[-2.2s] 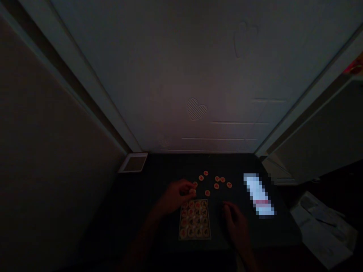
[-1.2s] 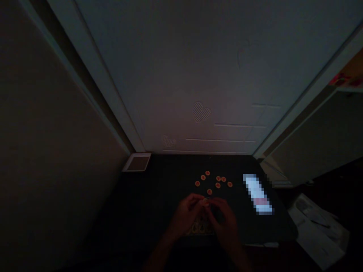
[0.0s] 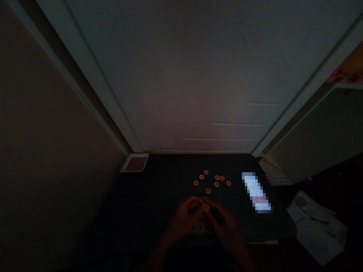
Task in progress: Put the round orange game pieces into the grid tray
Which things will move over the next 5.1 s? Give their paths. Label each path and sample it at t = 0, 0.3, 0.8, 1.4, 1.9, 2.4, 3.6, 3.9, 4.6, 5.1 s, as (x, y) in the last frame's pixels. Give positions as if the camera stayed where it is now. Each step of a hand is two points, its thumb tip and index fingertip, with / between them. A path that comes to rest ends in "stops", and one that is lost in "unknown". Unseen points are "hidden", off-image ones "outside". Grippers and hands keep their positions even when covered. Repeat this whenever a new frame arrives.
round orange game piece: (206, 207) (207, 208) (209, 208) (214, 208) (213, 207) (214, 207) (209, 205) (209, 207) (207, 215) (206, 224)
left hand: (207, 208)/(206, 205) (207, 209)/(206, 207) (207, 211)/(205, 207) (181, 201)/(182, 199) (182, 204)/(185, 198) (192, 210)/(197, 201) (211, 208)/(210, 202) (209, 208)/(209, 205) (210, 216)/(210, 213) (207, 224)/(210, 219)
right hand: (207, 213)/(204, 202) (208, 214)/(204, 203) (210, 212)/(208, 205) (213, 210)/(213, 208) (213, 208)/(213, 208) (214, 208)/(212, 208) (212, 211)/(209, 204) (210, 213)/(207, 205) (211, 218)/(208, 215) (213, 227)/(210, 220)

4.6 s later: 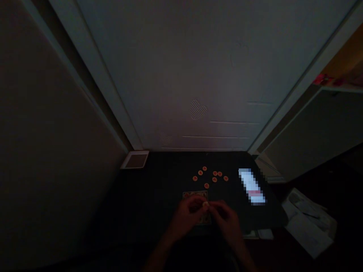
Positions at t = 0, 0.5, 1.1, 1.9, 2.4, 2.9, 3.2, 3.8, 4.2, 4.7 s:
round orange game piece: (206, 206) (205, 213) (206, 221) (201, 203) (199, 193) (199, 191) (202, 191) (203, 192) stops
left hand: (208, 205)/(208, 204) (206, 213)/(209, 209) (207, 227)/(209, 218) (200, 209)/(200, 205) (199, 198)/(199, 194) (197, 192)/(201, 189) (198, 194)/(205, 191) (200, 196)/(199, 198) (201, 193)/(205, 192) (206, 198)/(205, 196)
right hand: (209, 208)/(207, 206) (212, 215)/(208, 210) (208, 221)/(207, 219) (206, 203)/(205, 200) (211, 188)/(208, 191) (214, 191)/(211, 191) stops

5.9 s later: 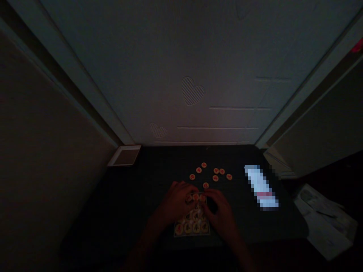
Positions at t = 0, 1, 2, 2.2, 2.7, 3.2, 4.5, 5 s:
round orange game piece: (199, 170) (199, 170) (199, 170) (197, 169) (189, 173) (187, 176) (192, 195) (195, 214)
left hand: (196, 202)/(199, 195) (192, 185)/(194, 181) (200, 172)/(198, 169) (198, 171)/(199, 169) (191, 175)/(192, 173) (189, 174)/(190, 172) (192, 195)/(192, 191) (196, 217)/(196, 212)
right hand: (204, 203)/(201, 196) (213, 195)/(210, 194) (221, 193)/(219, 192) (222, 193)/(219, 191) (221, 193)/(218, 192) (220, 193)/(218, 192) (218, 197)/(217, 194) (197, 224)/(194, 210)

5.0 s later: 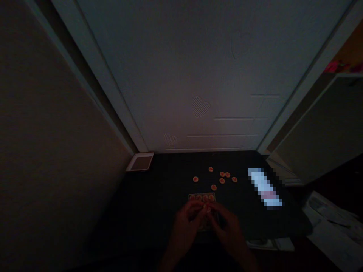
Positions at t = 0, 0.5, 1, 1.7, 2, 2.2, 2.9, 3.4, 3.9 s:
round orange game piece: (207, 208) (219, 200) (222, 195) (216, 197) (208, 202) (208, 204) (209, 213) (218, 208) (217, 210)
left hand: (208, 208)/(208, 206) (188, 199)/(191, 200) (186, 201)/(188, 197) (197, 200)/(199, 197) unknown
right hand: (209, 217)/(205, 205) (218, 204)/(217, 198) (225, 196)/(222, 191) (215, 203)/(214, 195) (209, 216)/(205, 203) (209, 217)/(205, 205) (213, 217)/(209, 213) (219, 209)/(215, 208) (215, 210)/(217, 210)

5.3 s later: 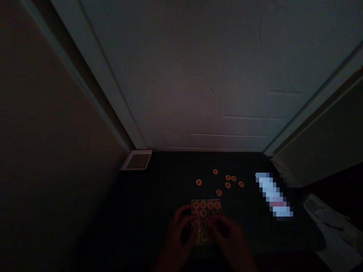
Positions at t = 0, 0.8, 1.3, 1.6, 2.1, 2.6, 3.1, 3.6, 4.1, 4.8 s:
left hand: (195, 226)/(199, 218) (193, 225)/(196, 218) (192, 224)/(196, 219) (193, 224)/(196, 220) (192, 214)/(194, 209) (198, 211)/(195, 199) (202, 197)/(202, 188) (221, 189)/(220, 189) (216, 185)/(219, 185) (216, 195)/(216, 192)
right hand: (208, 222)/(206, 222) (206, 223)/(205, 226) (210, 231)/(205, 229) (209, 231)/(204, 229) (231, 214)/(229, 212) (225, 220)/(223, 216) (235, 214)/(231, 212) (242, 215)/(238, 214) (240, 214)/(236, 214) (236, 216)/(233, 215)

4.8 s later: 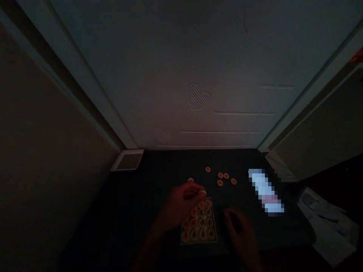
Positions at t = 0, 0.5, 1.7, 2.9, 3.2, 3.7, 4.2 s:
round orange game piece: (202, 193) (206, 215) (205, 219) (207, 223) (216, 225) (221, 219) (213, 218)
left hand: (205, 195)/(205, 192) (207, 217)/(210, 210) (204, 221)/(208, 216) (206, 226)/(209, 220) (202, 232)/(204, 226) (182, 216)/(184, 211) (182, 217)/(184, 212)
right hand: (227, 215)/(224, 213) (215, 223)/(211, 218) (207, 225)/(205, 216) (208, 224)/(208, 220) (215, 228)/(214, 220) (223, 223)/(225, 218) (210, 218)/(214, 217)

